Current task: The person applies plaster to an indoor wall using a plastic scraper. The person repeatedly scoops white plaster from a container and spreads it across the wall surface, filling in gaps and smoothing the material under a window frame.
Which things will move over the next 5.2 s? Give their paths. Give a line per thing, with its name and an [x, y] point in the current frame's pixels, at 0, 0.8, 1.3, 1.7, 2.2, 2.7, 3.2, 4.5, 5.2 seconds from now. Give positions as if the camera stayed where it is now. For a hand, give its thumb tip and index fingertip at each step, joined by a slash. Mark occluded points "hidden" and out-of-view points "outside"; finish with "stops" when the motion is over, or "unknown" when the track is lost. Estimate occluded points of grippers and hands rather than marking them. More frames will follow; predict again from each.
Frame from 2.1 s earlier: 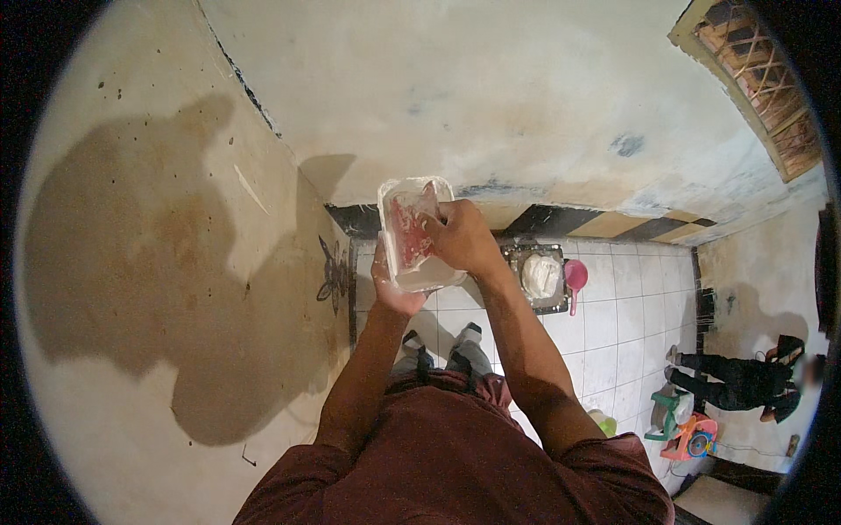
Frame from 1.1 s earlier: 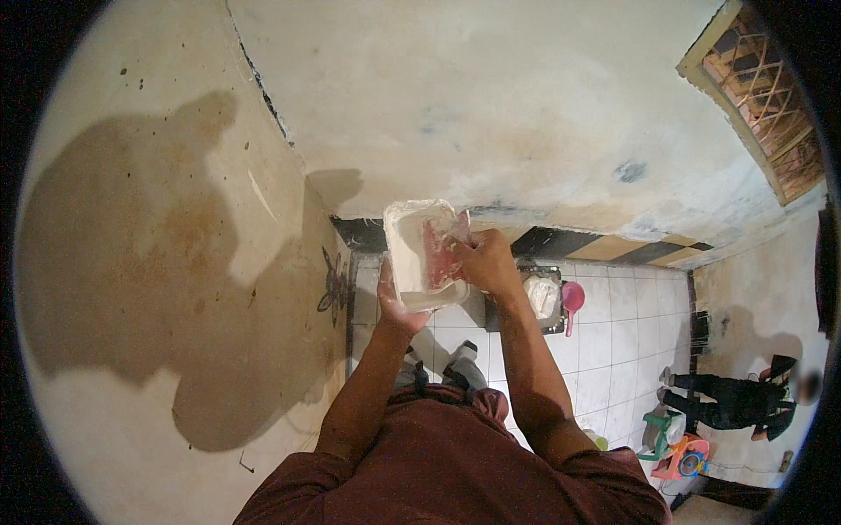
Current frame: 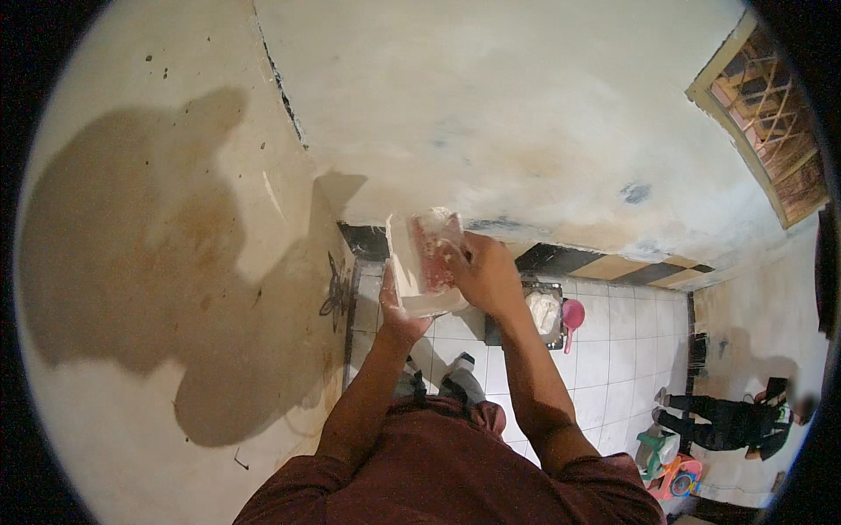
white plastic plaster container: [426, 264] [419, 301] [387, 294] [357, 308] [361, 325] [359, 332] [355, 342] hidden [356, 333]
red plastic scraper: [436, 251] [468, 295] [436, 273] [378, 237] [371, 210] [375, 224] [365, 222] [378, 198] [385, 216]
left hand: [385, 262]/[419, 241] [401, 306]/[418, 292] [363, 306]/[382, 290] [338, 313]/[352, 302] [338, 331]/[354, 318] [337, 343]/[353, 329] [334, 349]/[349, 338] unknown
right hand: [442, 250]/[454, 253] [478, 304]/[472, 302] [442, 284]/[441, 284] [380, 247]/[380, 244] [377, 210]/[372, 211] [377, 230]/[374, 231] [368, 226]/[364, 229] [393, 203]/[388, 201] [383, 235]/[380, 226]

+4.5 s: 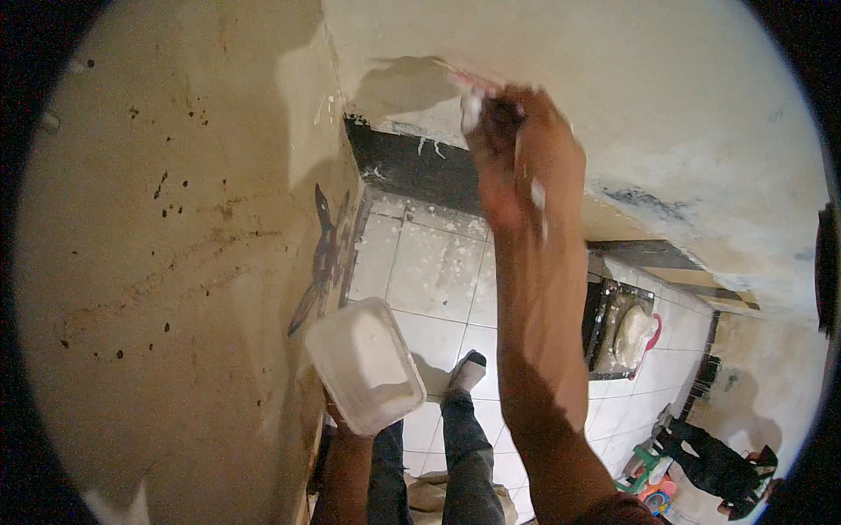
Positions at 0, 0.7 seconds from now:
red plastic scraper: [473, 81] [513, 133]
right hand: [513, 102]/[500, 94] [492, 188]/[486, 158]

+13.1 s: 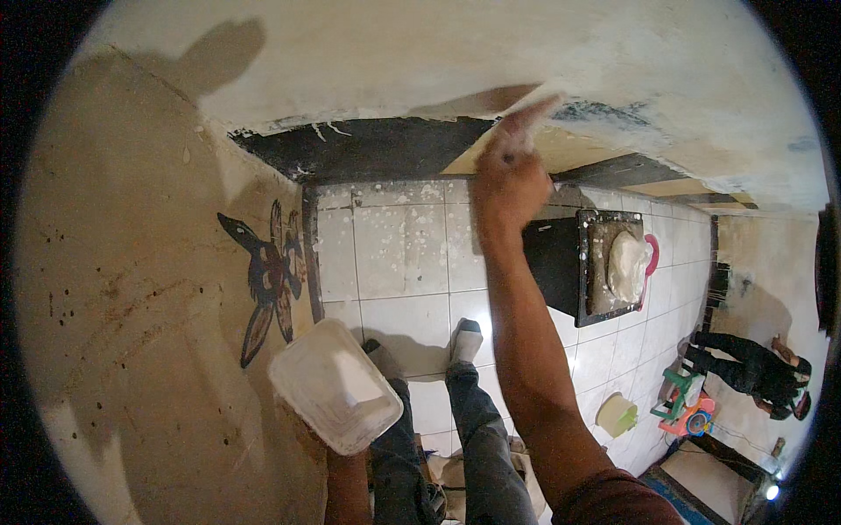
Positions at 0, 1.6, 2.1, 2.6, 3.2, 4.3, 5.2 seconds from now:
white plastic plaster container: hidden hidden [451, 360] [732, 483] hidden hidden hidden
red plastic scraper: [528, 118] [521, 198] [658, 272] hidden hidden hidden hidden
right hand: [481, 140]/[486, 152] [519, 209]/[513, 206] [695, 299]/[667, 269] unknown

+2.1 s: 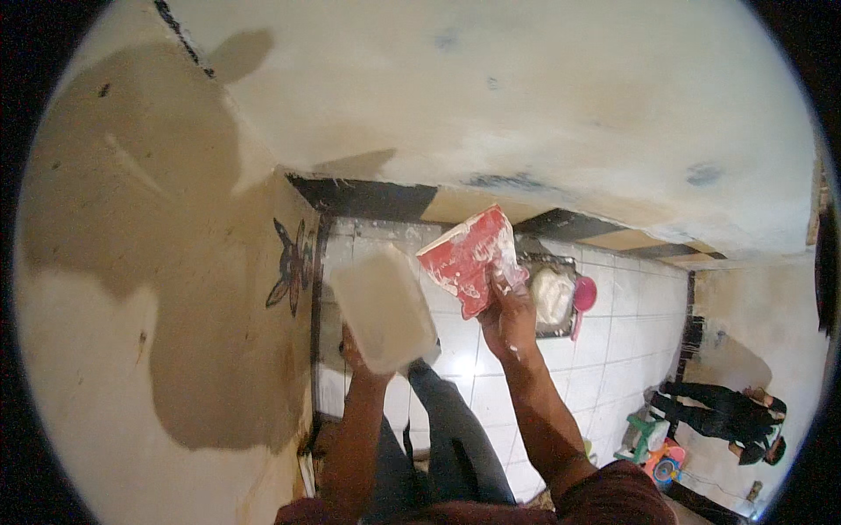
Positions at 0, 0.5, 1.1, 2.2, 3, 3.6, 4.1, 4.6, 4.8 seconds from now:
white plastic plaster container: [382, 308] [421, 289] [464, 293] [509, 224] [485, 158] [327, 278] [185, 316] [221, 272] [235, 269]
red plastic scraper: [473, 260] [485, 308] [455, 294] [597, 218] [687, 91] hidden hidden hidden hidden
left hand: [339, 325]/[365, 295] [363, 294]/[432, 243] [377, 302]/[452, 237] [418, 229]/[500, 196] [348, 177]/[465, 129] [194, 337]/[312, 204] [338, 440]/[160, 285] [145, 332]/[202, 222] [164, 333]/[212, 232]
right hand: [497, 274]/[486, 261] [522, 309]/[509, 308] [487, 277]/[475, 290] [631, 204]/[611, 220] [728, 138]/[707, 113] unknown

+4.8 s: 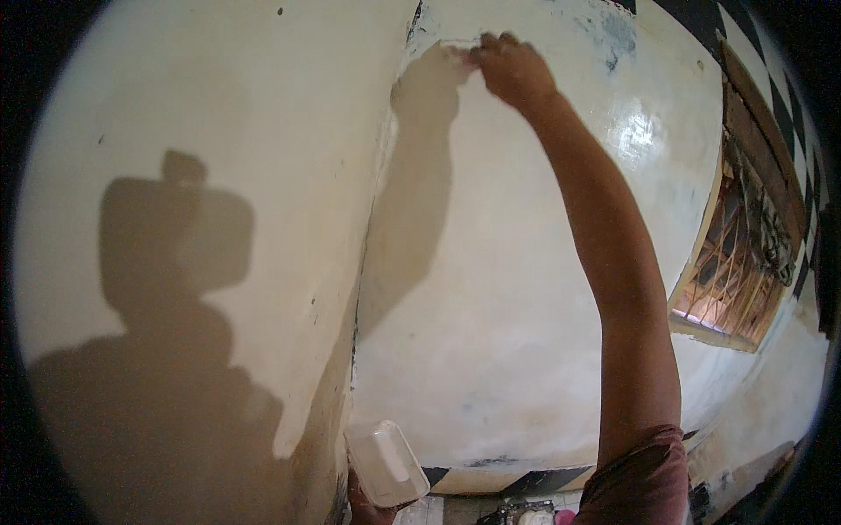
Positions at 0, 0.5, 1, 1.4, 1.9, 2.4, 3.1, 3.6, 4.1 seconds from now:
white plastic plaster container: [386, 462] [383, 461] [387, 465] [390, 467] [398, 464] [392, 466] [394, 475] [393, 473] [403, 470]
red plastic scraper: [467, 55] [479, 100] [498, 182] [529, 189] [554, 177] [586, 116] [536, 237] [553, 232] [553, 219]
left hand: [349, 471]/[371, 450] [343, 464]/[377, 444] [351, 463]/[390, 447] [350, 473]/[382, 455] [358, 463]/[394, 447] [354, 468]/[385, 454] [359, 479]/[389, 464] [360, 477]/[389, 462] [368, 474]/[399, 457]
right hand: [488, 62]/[467, 51] [491, 119]/[478, 95] [521, 215]/[514, 204] [536, 218]/[530, 200] [550, 211]/[548, 185] [596, 129]/[587, 117] [545, 262]/[544, 241] [562, 263]/[552, 243] [547, 254]/[547, 224]

